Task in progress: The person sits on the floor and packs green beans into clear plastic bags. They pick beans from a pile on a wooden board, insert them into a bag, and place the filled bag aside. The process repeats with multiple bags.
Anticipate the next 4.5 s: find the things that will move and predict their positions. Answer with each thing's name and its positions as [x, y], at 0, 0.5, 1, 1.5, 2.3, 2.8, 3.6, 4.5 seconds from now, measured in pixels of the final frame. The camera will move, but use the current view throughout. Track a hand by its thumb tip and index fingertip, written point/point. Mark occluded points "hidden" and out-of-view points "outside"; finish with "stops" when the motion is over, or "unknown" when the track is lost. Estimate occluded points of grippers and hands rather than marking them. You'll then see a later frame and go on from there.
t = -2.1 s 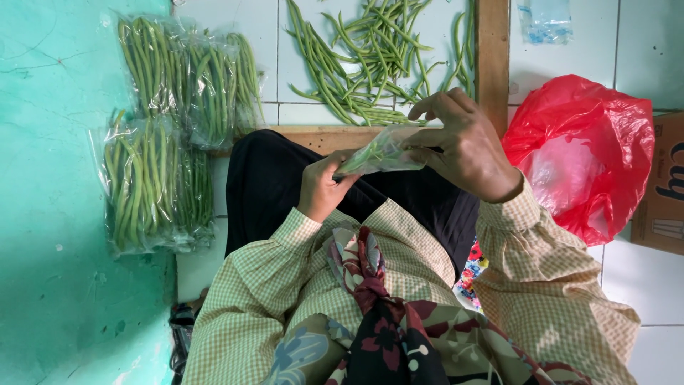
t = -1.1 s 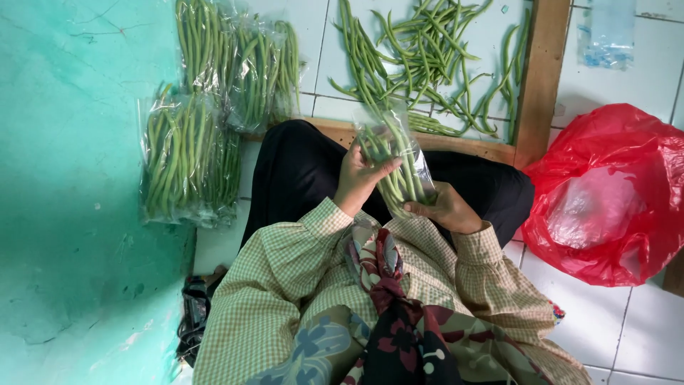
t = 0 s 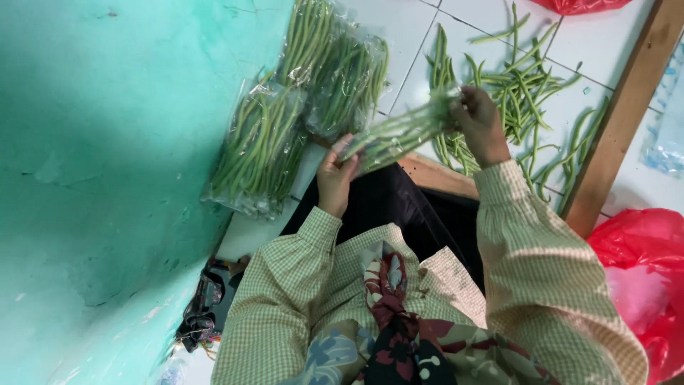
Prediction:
clear plastic bag of green beans: [401, 134] [337, 74] stops
clear plastic bag: hidden hidden hidden hidden [591, 290] [590, 295] [537, 239] [426, 165]
left hand: [357, 154]/[352, 135] [331, 130]/[299, 129] [389, 203]/[397, 186] [510, 255]/[524, 229] [568, 315]/[573, 305] [568, 309]/[575, 300] [531, 234]/[530, 221] [416, 145]/[415, 144]
right hand: [445, 105]/[454, 90] [391, 128]/[394, 116] [488, 215]/[487, 208] [587, 293]/[619, 294] [567, 298]/[586, 304] [575, 303]/[604, 313] [512, 244]/[515, 245] [498, 176]/[504, 170]

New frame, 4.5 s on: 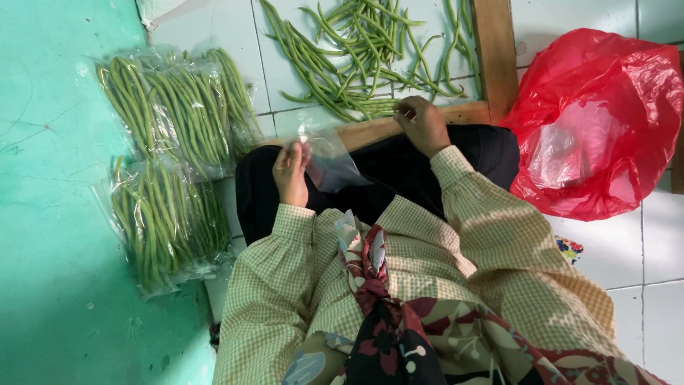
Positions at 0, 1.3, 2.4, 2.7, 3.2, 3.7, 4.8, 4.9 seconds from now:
clear plastic bag: [321, 153] [337, 148] [393, 154] [364, 148] [340, 147] [372, 151] [341, 141] [333, 146]
green bean: hidden hidden hidden hidden hidden [547, 81] [345, 135] [339, 138]
left hand: [297, 144]/[300, 141] [319, 147]/[325, 140] [383, 161]/[377, 155] [358, 157]/[352, 152] [329, 159]/[331, 153] [360, 161]/[356, 153] [329, 160]/[325, 156] [320, 161]/[317, 157]
right hand: [395, 117]/[396, 108] [423, 86]/[426, 81] [456, 132]/[449, 121] [431, 92]/[428, 84] [399, 123]/[392, 109] [513, 97]/[518, 83] [405, 99]/[406, 91] [392, 108]/[391, 97]

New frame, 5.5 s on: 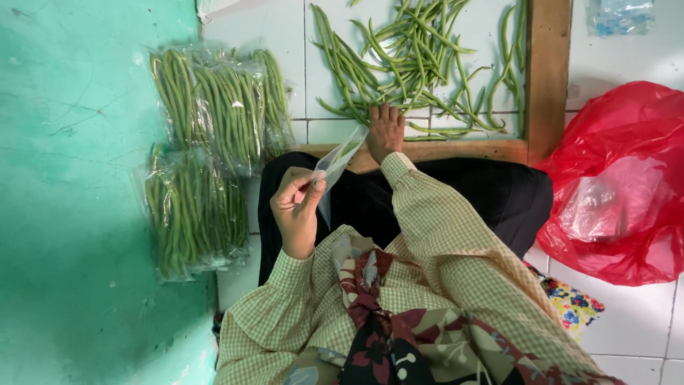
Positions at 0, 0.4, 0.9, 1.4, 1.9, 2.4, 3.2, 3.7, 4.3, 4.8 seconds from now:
clear plastic bag: [338, 163] [354, 165] [383, 179] [404, 190] [427, 188] [432, 196] [437, 204] [398, 186] [368, 181] [392, 188]
green bean: hidden hidden [491, 113] [574, 121] [663, 162] [565, 185] [437, 206] [403, 180] [381, 166] hidden
green bean: hidden hidden hidden hidden hidden hidden hidden hidden [479, 117] [470, 175]
left hand: [326, 177]/[324, 171] [343, 179]/[343, 173] [370, 186]/[367, 183] [390, 195]/[387, 193] [407, 202]/[403, 198] [413, 207]/[411, 200] [415, 212]/[414, 202] [377, 197]/[376, 191] [359, 189]/[358, 185] [383, 197]/[379, 189]
right hand: [370, 128]/[373, 115] [434, 108]/[434, 98] [505, 118]/[504, 116] [529, 160]/[522, 149] [544, 183]/[539, 170] [479, 202]/[473, 189] [478, 187]/[475, 180] [473, 134]/[475, 129] [500, 129]/[501, 125] [527, 184]/[526, 171]

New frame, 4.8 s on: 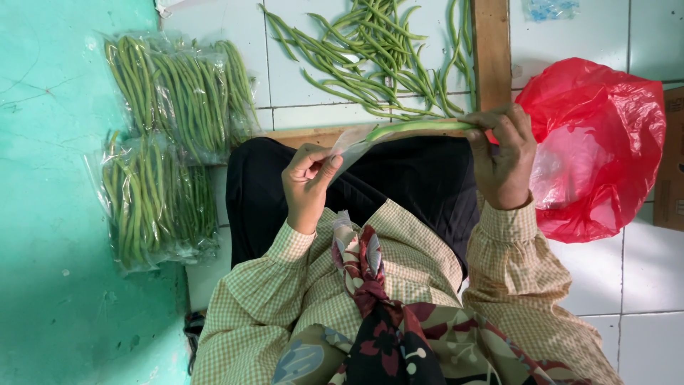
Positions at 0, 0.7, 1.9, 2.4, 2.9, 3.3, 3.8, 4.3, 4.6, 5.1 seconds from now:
clear plastic bag: [351, 148] [379, 158] [330, 141] [351, 146] [367, 145] [378, 154] [376, 159] [377, 150] [357, 148] [427, 131]
green bean: hidden hidden [408, 97] [434, 89] [552, 86] [507, 140] [450, 160] [377, 148] hidden hidden
left hand: [342, 156]/[338, 150] [365, 166]/[366, 162] [318, 157]/[317, 151] [335, 158]/[335, 157] [346, 161]/[345, 158] [359, 166]/[358, 161] [362, 167]/[360, 162] [359, 168]/[356, 161] [351, 156]/[348, 151] [441, 261]/[450, 205]
right hand: [468, 127]/[468, 119] [381, 162]/[386, 157] [412, 115]/[410, 98] [449, 120]/[451, 104] [475, 123]/[491, 103] [442, 130]/[440, 126] [382, 155]/[388, 144] [404, 139]/[405, 124] [350, 204]/[376, 128] [393, 151]/[381, 129]

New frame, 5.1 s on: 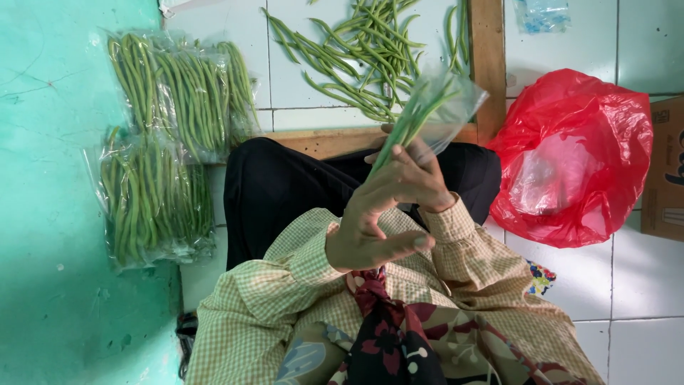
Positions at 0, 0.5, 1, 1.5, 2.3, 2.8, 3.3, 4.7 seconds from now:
clear plastic bag: [425, 126] [429, 120] [357, 131] [301, 132] [311, 139] [342, 136] [362, 148] [362, 151]
green bean: hidden hidden hidden hidden [393, 112] [355, 176] [383, 157] [371, 146]
left hand: [440, 251]/[448, 196] [400, 170]/[403, 164] [350, 166]/[349, 156] [315, 148]/[304, 134] [324, 147]/[315, 136] [358, 157]/[350, 142] [365, 169]/[359, 159] [358, 171]/[354, 160]
right hand: [391, 148]/[379, 128] [424, 130]/[406, 121] [390, 122]/[383, 115] [386, 123]/[387, 108] [388, 165]/[390, 147] [363, 183]/[364, 166] [391, 153]/[396, 149] [386, 139]/[390, 135]

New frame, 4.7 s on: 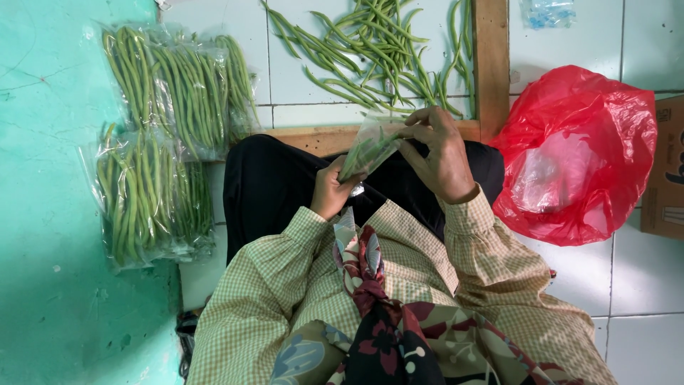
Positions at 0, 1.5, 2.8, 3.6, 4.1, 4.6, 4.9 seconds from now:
clear plastic bag: [371, 150] [310, 136] [389, 164] [384, 167] [365, 136] [387, 132] [392, 135]
green bean: hidden [373, 90] [449, 135] [391, 165] hidden hidden hidden
left hand: [367, 170]/[362, 159] [314, 140]/[302, 121] [372, 187]/[377, 169] [378, 181]/[381, 172] [363, 154]/[366, 126] [394, 182]/[388, 155] [403, 192]/[394, 160]
right hand: [399, 139]/[403, 135] [388, 98]/[388, 93] [492, 99]/[493, 95] [404, 141]/[401, 138] [386, 170]/[383, 159] [412, 167]/[410, 157] [400, 178]/[407, 160]

